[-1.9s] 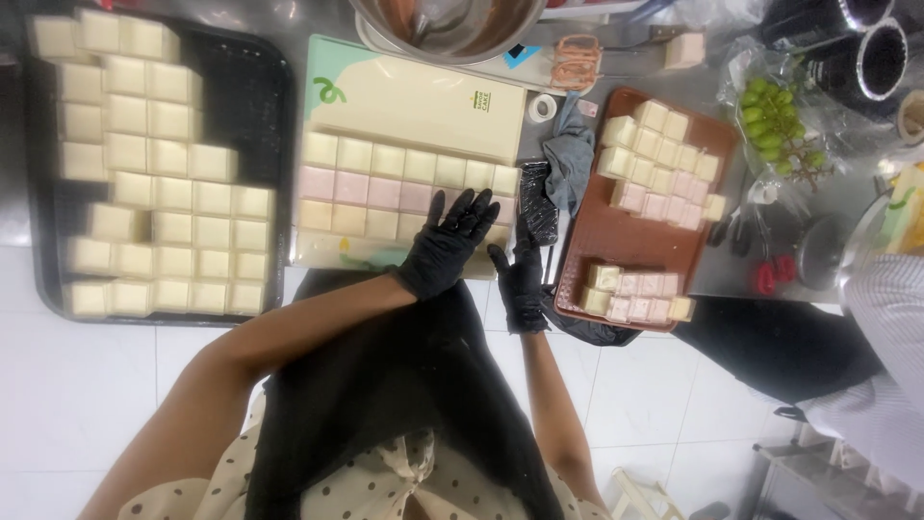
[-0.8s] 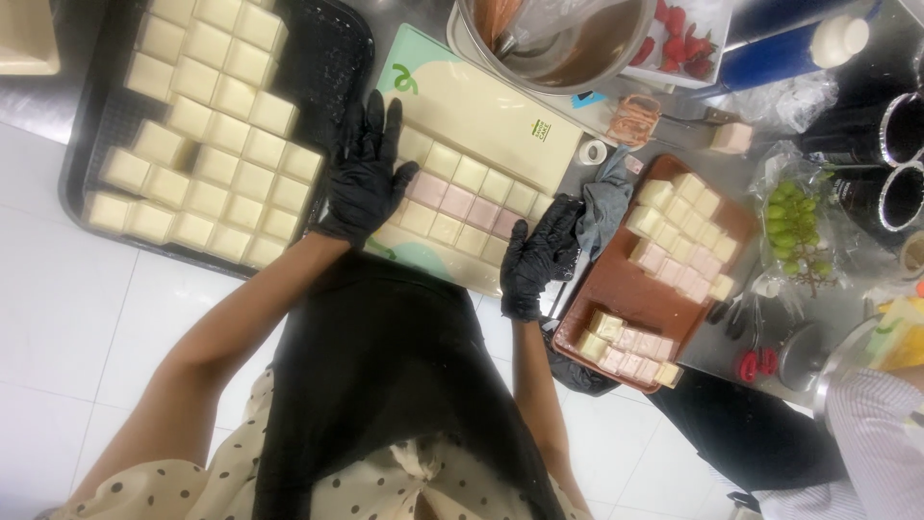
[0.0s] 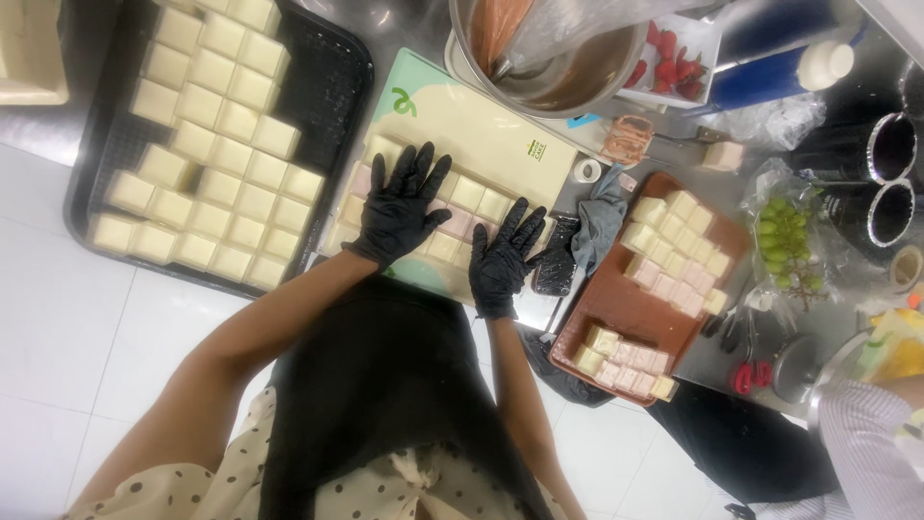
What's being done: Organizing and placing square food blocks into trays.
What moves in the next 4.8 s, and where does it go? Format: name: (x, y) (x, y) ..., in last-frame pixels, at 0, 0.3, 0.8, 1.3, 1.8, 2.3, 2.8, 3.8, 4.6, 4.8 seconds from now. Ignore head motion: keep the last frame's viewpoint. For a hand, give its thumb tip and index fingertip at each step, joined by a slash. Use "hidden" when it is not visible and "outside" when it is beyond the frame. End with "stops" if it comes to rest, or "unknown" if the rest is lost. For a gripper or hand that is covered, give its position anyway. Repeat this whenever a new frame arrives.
cream food cube: (637, 237) (637, 237) (637, 237) (637, 237) (637, 239) (613, 258) (359, 261) (342, 248) stops
left hand: (447, 213)/(444, 158) (447, 211)/(442, 153) (360, 193)/(349, 161) (355, 202)/(352, 184) (367, 207)/(347, 177) (340, 251)/(324, 224) (342, 277)/(349, 255) (351, 268)/(335, 214) (350, 261)/(332, 214) (329, 242)/(333, 214)
right hand: (476, 226)/(524, 202) (487, 228)/(533, 206) (591, 299)/(594, 283) (507, 298)/(514, 290) (617, 258)/(635, 245) (601, 280)/(645, 265) (368, 278)/(364, 253) (354, 272)/(351, 229) (348, 235)/(341, 221) (349, 231)/(345, 226)

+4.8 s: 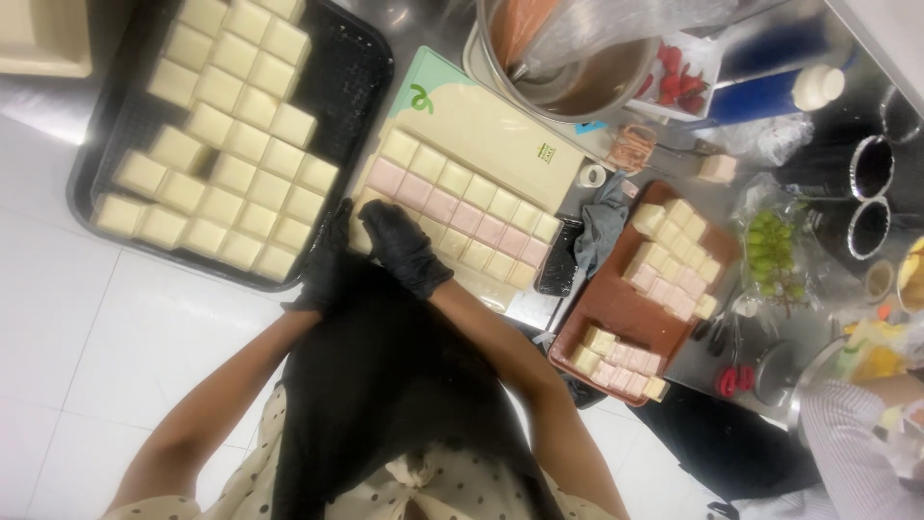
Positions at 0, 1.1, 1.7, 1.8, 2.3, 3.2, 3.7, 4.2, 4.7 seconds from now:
cream food cube: (648, 218) (655, 219) (598, 232) (485, 265) (400, 249) (406, 243) (397, 241) stops
left hand: (343, 232)/(346, 204) (395, 252)/(368, 193) (375, 255)/(350, 197) (376, 257)/(352, 202) (376, 267)/(356, 207) (368, 251)/(344, 249) (377, 241)/(355, 198) (379, 243)/(366, 201) (384, 244)/(354, 189)
right hand: (367, 222)/(364, 217) (650, 234)/(692, 196) (580, 251)/(612, 223) (477, 287)/(495, 249) (394, 269)/(400, 226) (421, 267)/(419, 240) (659, 268)/(669, 263) (633, 254)/(648, 247) (670, 282)/(684, 281)

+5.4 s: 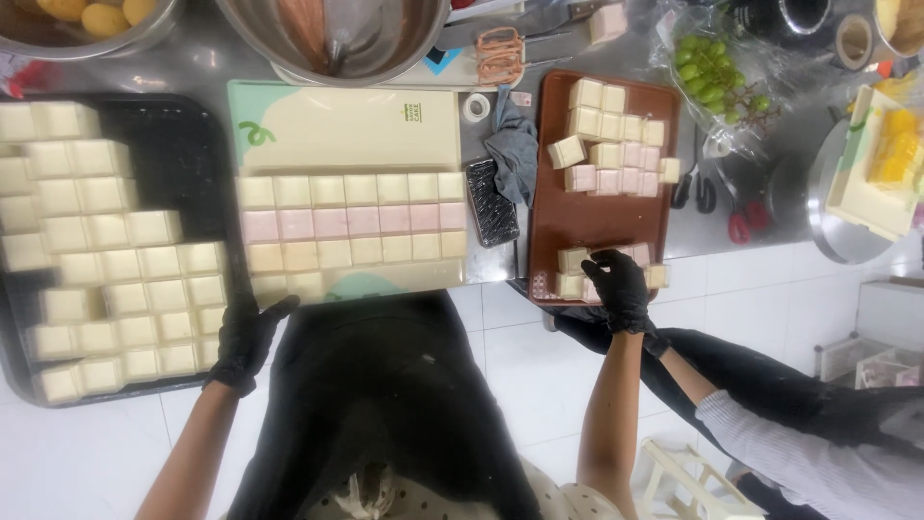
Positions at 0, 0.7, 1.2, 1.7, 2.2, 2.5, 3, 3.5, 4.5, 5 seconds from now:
cream food cube: (202, 257) (202, 257) (202, 257) (212, 257) (276, 246) (368, 280) (355, 274) (358, 269) (352, 272) (349, 274)
cream food cube: (208, 289) (208, 289) (208, 289) (208, 289) (208, 289) (208, 289) (208, 289) (208, 289) (242, 269) (376, 260)
left hand: (296, 301)/(258, 278) (291, 306)/(259, 288) (319, 291)/(269, 264) (302, 298)/(256, 269) (301, 287)/(271, 254) (325, 285)/(272, 256) (337, 293)/(235, 247) (338, 287)/(240, 249) (345, 285)/(303, 251) (342, 289)/(242, 237)
right hand: (586, 265)/(595, 258) (551, 287)/(558, 287) (498, 244)/(497, 237) (225, 239)/(233, 231) (306, 229)/(305, 221) (398, 264)/(389, 263) (370, 266)/(364, 260) (388, 285)/(382, 280) (231, 252)/(233, 250) (373, 254)/(375, 251)

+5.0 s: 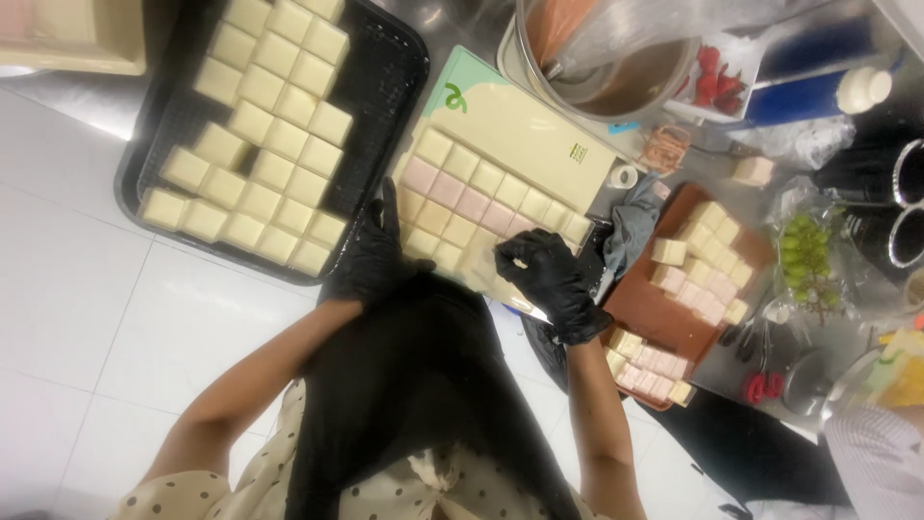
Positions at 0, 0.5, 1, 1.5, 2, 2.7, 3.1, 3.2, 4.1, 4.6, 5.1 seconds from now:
cream food cube: (485, 263) (467, 275) (461, 270) (460, 266) (458, 263) (458, 263) hidden hidden hidden hidden hidden
cream food cube: (319, 156) (319, 156) (319, 156) (319, 156) (351, 168) (504, 291) (494, 281) (494, 280) hidden hidden hidden
cream food cube: (331, 123) (331, 123) (331, 123) (331, 123) (331, 123) (331, 123) (331, 123) (331, 123) (331, 123) (360, 142) (535, 310)
left hand: (434, 269)/(384, 178) (455, 283)/(411, 190) (455, 271)/(413, 188) (454, 269)/(415, 201) (457, 274)/(425, 203) (493, 298)/(506, 238) (494, 292)/(509, 237) (495, 293)/(512, 240) (485, 296)/(504, 254) (491, 289)/(509, 245) (497, 300)/(534, 253)
right hand: (498, 259)/(501, 257) (482, 276)/(481, 267) (472, 275)/(469, 267) (351, 168)/(351, 164) (371, 167)/(385, 178) (516, 295)/(516, 307) (503, 284)/(500, 291) (503, 284)/(500, 289) (434, 206)/(437, 194) (356, 171)/(367, 125) (526, 333)/(542, 298)

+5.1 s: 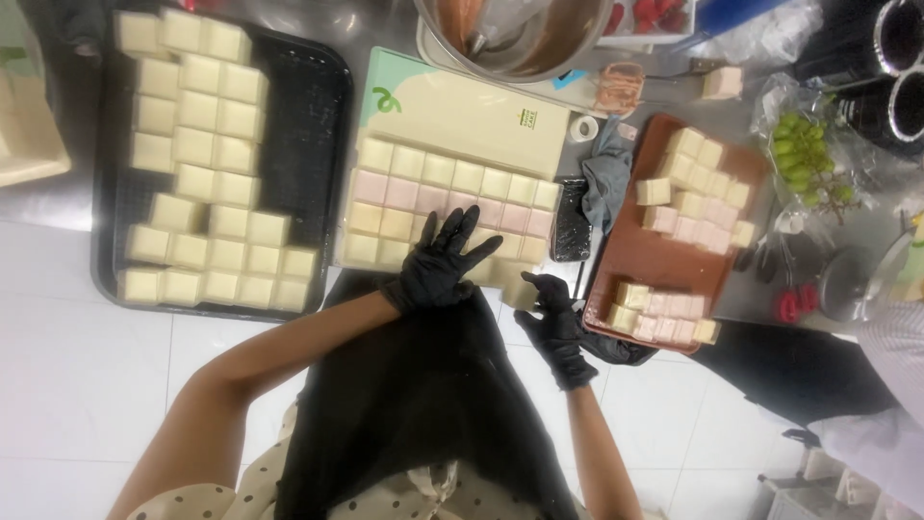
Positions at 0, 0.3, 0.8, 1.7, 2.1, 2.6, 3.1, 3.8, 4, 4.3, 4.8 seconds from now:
cream food cube: (520, 290) (503, 274) (500, 271) hidden hidden (526, 263) stops
cream food cube: (235, 189) (235, 189) (235, 189) (235, 189) (243, 195) (512, 223) (540, 273) (539, 274) (541, 273) stops
left hand: (476, 291)/(496, 234) (487, 290)/(503, 234) (488, 286)/(510, 253) (487, 278)/(499, 240) (470, 273)/(481, 228) (500, 285)/(517, 250) (505, 285)/(522, 251) (508, 283)/(525, 250) (508, 284)/(527, 250) (506, 281)/(529, 249) (421, 205)/(390, 156)
right hand: (518, 317)/(523, 277) (502, 291)/(511, 253) (503, 288)/(515, 276) (354, 227)/(371, 237) (252, 191)/(273, 207) (536, 220)/(542, 219) (547, 277)/(549, 281) (546, 282)/(540, 285) (545, 286)/(545, 288) (549, 280)/(547, 287) (564, 256)/(566, 233)

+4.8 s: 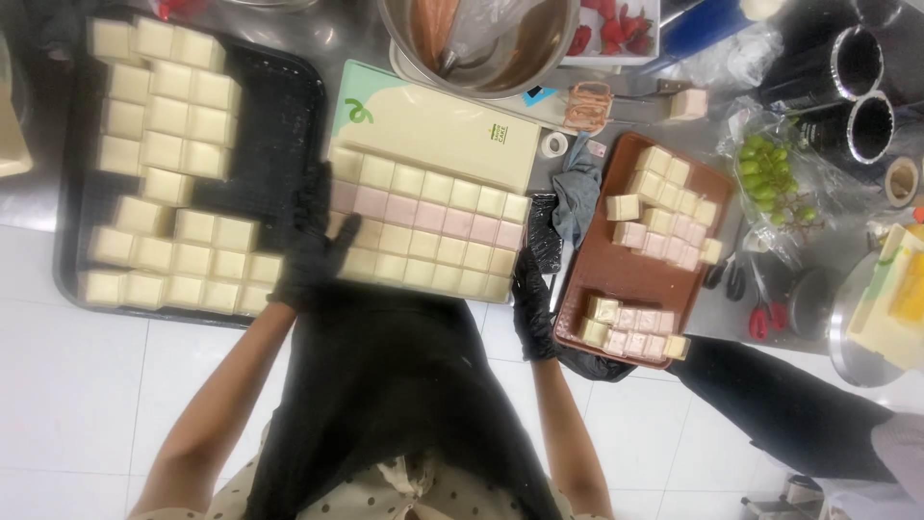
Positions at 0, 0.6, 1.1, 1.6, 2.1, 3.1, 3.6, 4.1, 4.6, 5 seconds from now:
left hand: (361, 219)/(329, 169) (308, 202)/(320, 175) (316, 149)/(320, 123) (342, 122)/(343, 96) (443, 159)/(435, 161) (427, 192)/(426, 149) (419, 261)/(415, 207) (426, 271)/(422, 209) (403, 248)/(385, 188) (417, 258)/(411, 197)
right hand: (520, 274)/(523, 252) (516, 281)/(520, 246) (530, 224)/(539, 197) (543, 198)/(541, 182) (448, 169)/(446, 162) (440, 191)/(447, 158) (412, 245)/(433, 203) (457, 254)/(480, 213) (404, 254)/(423, 207) (441, 246)/(464, 202)

